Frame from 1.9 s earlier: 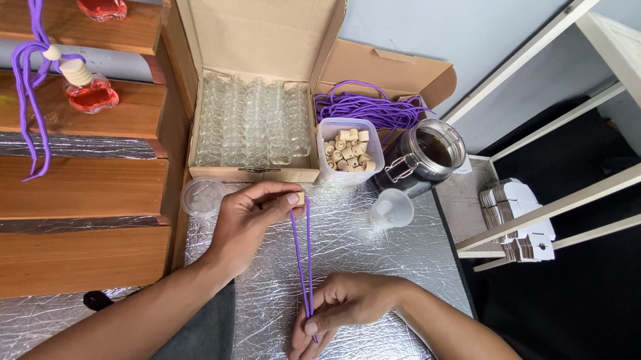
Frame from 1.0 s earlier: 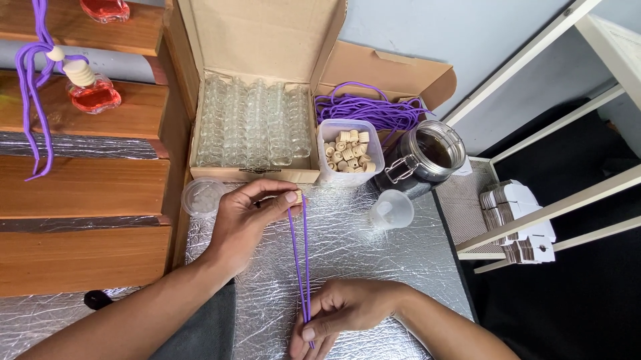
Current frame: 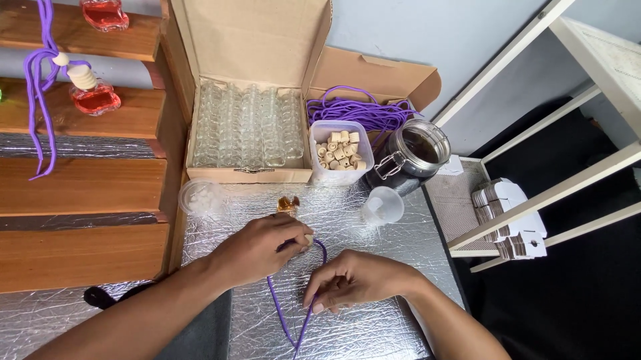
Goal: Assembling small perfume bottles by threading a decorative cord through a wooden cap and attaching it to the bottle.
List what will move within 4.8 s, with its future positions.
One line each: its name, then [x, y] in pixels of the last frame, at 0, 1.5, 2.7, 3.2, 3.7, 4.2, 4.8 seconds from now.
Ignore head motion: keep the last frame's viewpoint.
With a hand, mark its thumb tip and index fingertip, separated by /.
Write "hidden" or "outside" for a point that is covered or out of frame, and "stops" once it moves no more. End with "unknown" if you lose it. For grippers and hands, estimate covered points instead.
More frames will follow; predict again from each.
purple cord: [298, 290] [308, 242] [312, 255] [309, 263] [313, 260] [310, 258] [308, 259]
wooden bottle cap: [306, 241] [308, 227] hidden [307, 230] stops
left hand: [303, 249]/[305, 247] [297, 222]/[302, 212] [310, 247]/[311, 248] [306, 250]/[305, 259] [309, 249]/[312, 249] [304, 244]/[310, 249] [306, 245]/[311, 247]
right hand: [319, 313]/[304, 309] [309, 298]/[306, 291] [316, 239]/[310, 225] [312, 242]/[307, 237] [319, 231]/[315, 232] stops

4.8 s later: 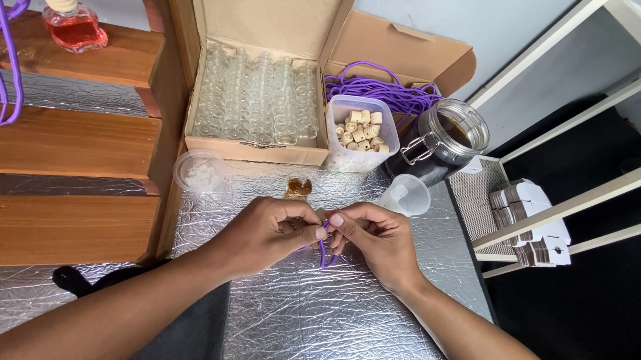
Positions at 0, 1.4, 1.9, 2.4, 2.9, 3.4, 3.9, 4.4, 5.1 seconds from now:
purple cord: [322, 250] [320, 250] [322, 247] [312, 242] [316, 238] [317, 236] [316, 235] [312, 230] [316, 229]
small wooden bead: hidden hidden hidden hidden hidden hidden hidden [339, 195] [329, 216]
left hand: [322, 233]/[326, 236] [320, 237]/[322, 242] [325, 237]/[329, 237] [312, 219]/[313, 231] [308, 216]/[315, 225] [309, 220]/[316, 226] [308, 221]/[316, 226] [309, 208]/[317, 211] [313, 210]/[320, 218]
right hand: [335, 218]/[329, 221] [334, 219]/[331, 224] [340, 227]/[337, 222] [408, 168]/[409, 169] [335, 123]/[330, 121] [341, 121]/[340, 127] [349, 110]/[347, 111] [343, 204]/[337, 191] [331, 224]/[325, 209]

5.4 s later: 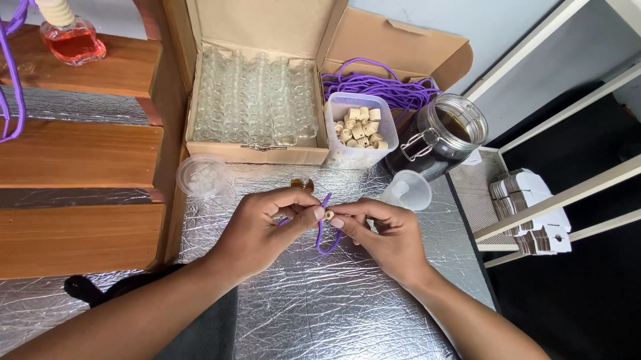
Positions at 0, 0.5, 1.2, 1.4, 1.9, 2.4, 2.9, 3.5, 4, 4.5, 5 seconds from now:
purple cord: [322, 229] [323, 232] [324, 236] [323, 237] [322, 240] [323, 243] [324, 246] [326, 246] [329, 236] [335, 227] [331, 228]
small wooden bead: [330, 215] [339, 206] [342, 200] [338, 204] [333, 214] [333, 218] [333, 224] hidden hidden hidden hidden
left hand: [319, 211]/[327, 216] [320, 215]/[328, 222] [321, 223]/[328, 229] [321, 223]/[329, 231] [321, 225]/[325, 233] [325, 227]/[328, 238] [324, 230]/[331, 236] [326, 230]/[334, 228] [325, 234]/[333, 232] [326, 234]/[334, 230] [326, 215]/[343, 266]
right hand: [335, 222]/[331, 209] [346, 209]/[344, 198] [352, 200]/[337, 192] [347, 205]/[334, 194] [338, 217]/[333, 201] [343, 212]/[336, 210] [341, 215]/[341, 221] [340, 218]/[338, 225] [351, 209]/[349, 217] [362, 204]/[359, 208] [341, 238]/[344, 229]

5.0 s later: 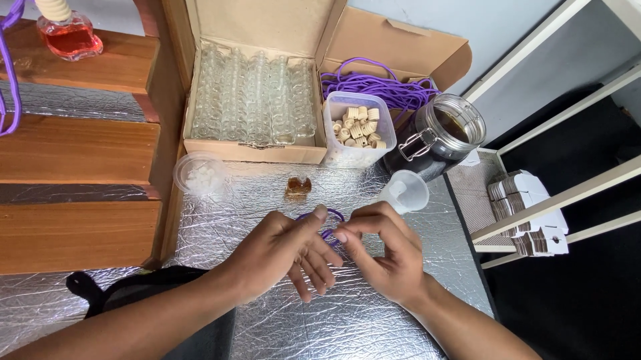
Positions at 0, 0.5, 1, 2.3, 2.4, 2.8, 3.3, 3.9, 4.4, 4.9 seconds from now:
purple cord: [329, 228] [320, 220] [318, 220] [331, 259] [332, 257] [327, 256] [329, 262] [325, 265] stops
wooden bottle cap: hidden [328, 194] [328, 194] [333, 193] [339, 190] [340, 190] [334, 198] stops
small wooden bead: hidden [323, 213] [323, 219] [336, 204] [340, 200] [338, 204] [336, 209] [333, 215] hidden hidden
left hand: [324, 214]/[340, 265] [325, 230]/[336, 233] [328, 237]/[336, 247] [339, 261]/[339, 278] [340, 264]/[338, 284] [337, 240]/[339, 246] [337, 248]/[340, 261] [333, 243]/[337, 236] [334, 252]/[337, 249] [333, 238]/[338, 236]
right hand: [339, 238]/[342, 229] [353, 217]/[343, 224] [330, 222]/[324, 231] [342, 209]/[342, 218] [346, 206]/[341, 208] [340, 213]/[337, 211] [340, 218]/[336, 219] [331, 228]/[335, 220] [335, 225]/[336, 221] [336, 224]/[335, 219]

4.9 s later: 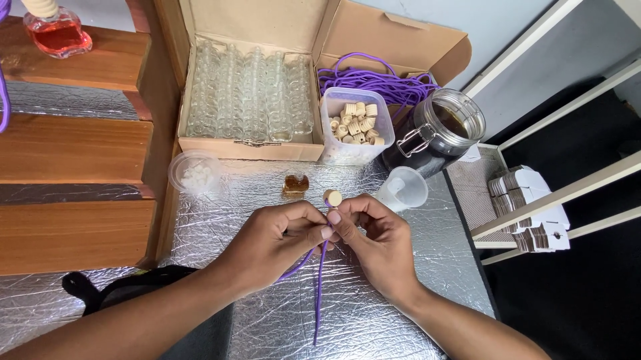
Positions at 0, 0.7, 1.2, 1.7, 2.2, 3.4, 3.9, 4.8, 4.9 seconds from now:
purple cord: [319, 262] [317, 262] [315, 261] [311, 261] [316, 259] [323, 255] [317, 252] [291, 265] [292, 267]
wooden bottle cap: [333, 198] [332, 201] [331, 198] [320, 196] [336, 192] [329, 194] [309, 187] [324, 204] [324, 207]
small wooden bead: hidden hidden hidden [324, 205] [334, 203] [332, 205] [312, 200] [320, 216] [321, 220]
left hand: [330, 236]/[336, 234] [331, 243]/[334, 242] [324, 235]/[332, 235] [319, 229]/[331, 229] [324, 236]/[333, 239] [308, 200]/[324, 191] [303, 193]/[311, 174] [315, 209]/[319, 198] [317, 213]/[320, 202]
right hand: [334, 221]/[332, 216] [331, 224]/[331, 217] [328, 217]/[327, 218] [321, 216]/[314, 214] [332, 206]/[320, 210] [335, 209]/[328, 225] [318, 230]/[313, 246] [334, 214]/[332, 185] [334, 214]/[324, 192]

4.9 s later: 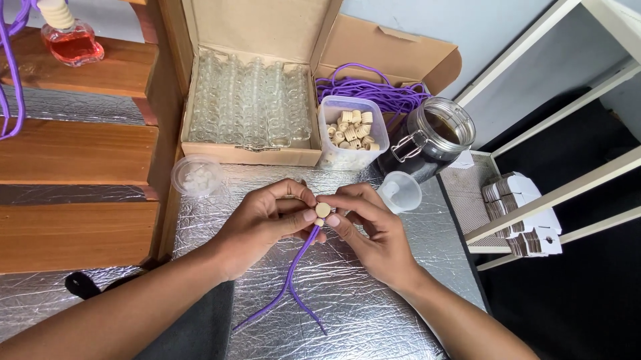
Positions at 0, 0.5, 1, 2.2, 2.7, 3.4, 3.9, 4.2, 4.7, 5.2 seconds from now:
purple cord: [291, 268] [268, 250] [255, 253] [255, 263] [254, 265] [254, 266] [253, 267] [252, 265] [253, 268] [251, 271]
wooden bottle cap: [322, 210] [303, 179] [290, 171] [306, 188] [308, 190] stops
small glass bottle of amber perfume: [296, 190] [296, 190] [296, 190] [310, 208] stops
left hand: [315, 215]/[319, 205] [301, 188]/[300, 172] [289, 175]/[285, 163] [305, 192]/[303, 180] [308, 193]/[309, 178] [307, 194]/[311, 182] [312, 198]/[311, 184] stops
right hand: [332, 216]/[323, 196] [327, 212]/[321, 189] [306, 220]/[292, 199] [316, 226]/[320, 192] [314, 232]/[314, 201] [322, 222]/[317, 192] [325, 221]/[320, 199] [327, 218]/[325, 196] [322, 222]/[312, 204] [330, 214]/[322, 196]

